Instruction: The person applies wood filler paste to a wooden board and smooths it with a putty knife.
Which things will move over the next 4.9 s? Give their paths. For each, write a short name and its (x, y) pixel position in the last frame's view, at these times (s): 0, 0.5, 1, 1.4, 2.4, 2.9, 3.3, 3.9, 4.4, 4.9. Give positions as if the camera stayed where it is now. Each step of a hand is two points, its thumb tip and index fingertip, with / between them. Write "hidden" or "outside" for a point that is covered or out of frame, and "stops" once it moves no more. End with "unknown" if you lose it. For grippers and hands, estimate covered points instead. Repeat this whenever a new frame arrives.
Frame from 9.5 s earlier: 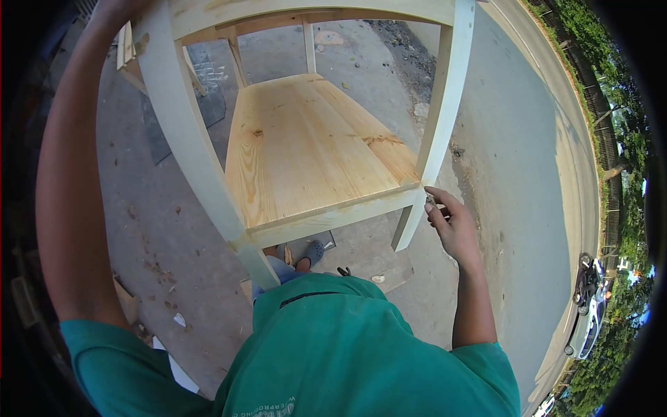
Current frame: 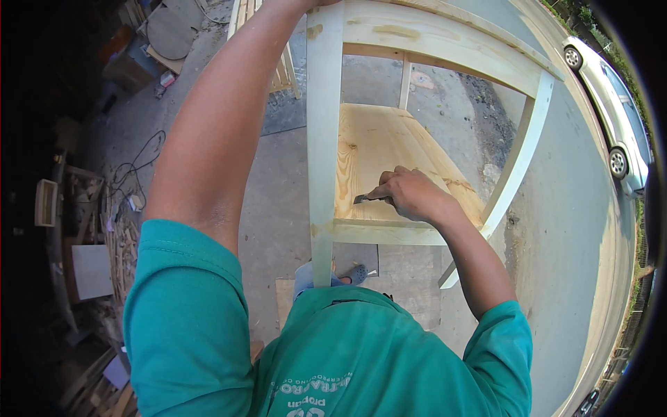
green-handled putty knife: hidden hidden (369, 205) (385, 204) (466, 179) (488, 180) (527, 56) (487, 32) (497, 56) (499, 56)

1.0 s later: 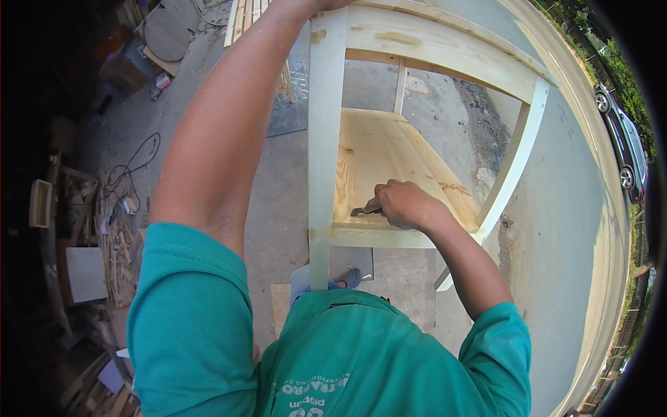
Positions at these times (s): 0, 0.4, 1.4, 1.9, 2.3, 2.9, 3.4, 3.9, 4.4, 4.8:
green-handled putty knife: (368, 210) (384, 208) (463, 183) (485, 185) (524, 65) (487, 42) (495, 65) (498, 65) (496, 58) (487, 48)
right hand: (390, 206)/(374, 214) (396, 204)/(385, 207) (464, 198)/(459, 179) (489, 167)/(481, 152) (521, 83)/(527, 60) (484, 60)/(491, 38) (494, 76)/(502, 64) (497, 74)/(503, 64) (497, 66)/(503, 57) (492, 61)/(497, 51)

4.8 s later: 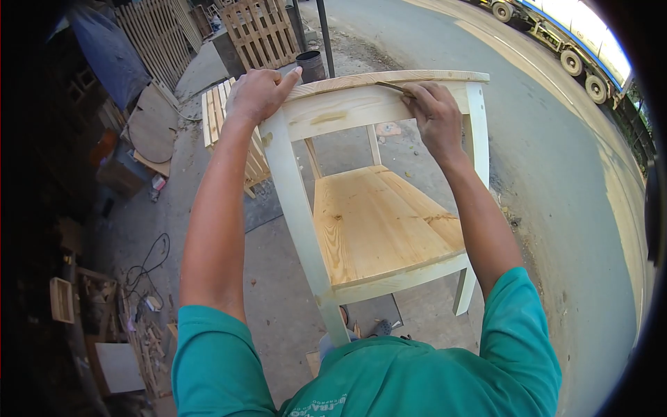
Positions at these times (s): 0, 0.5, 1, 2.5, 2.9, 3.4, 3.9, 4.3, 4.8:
green-handled putty knife: (400, 91) (421, 95) (400, 97) (481, 171) (482, 172) (474, 172) (465, 172) (497, 119) (495, 112)
right hand: (409, 100)/(409, 89) (420, 106)/(424, 90) (401, 106)/(407, 90) (489, 159)/(484, 151) (493, 164)/(485, 152) (482, 166)/(476, 153) (474, 163)/(461, 158) (498, 124)/(498, 110) (499, 117)/(493, 105)

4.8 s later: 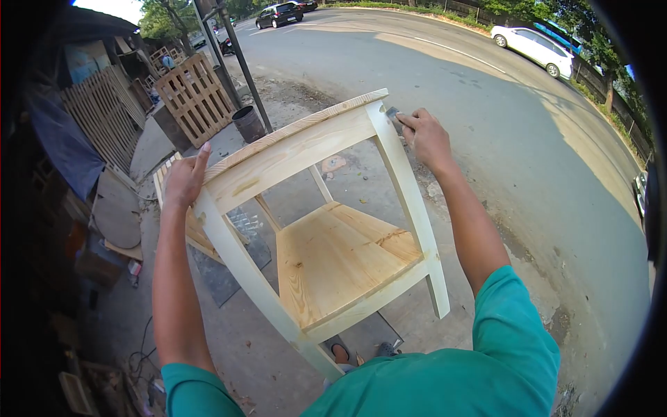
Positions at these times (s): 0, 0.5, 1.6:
green-handled putty knife: (400, 123) (405, 134) (404, 140)
right hand: (405, 126)/(397, 117) (413, 143)/(405, 134) (413, 151)/(403, 142)

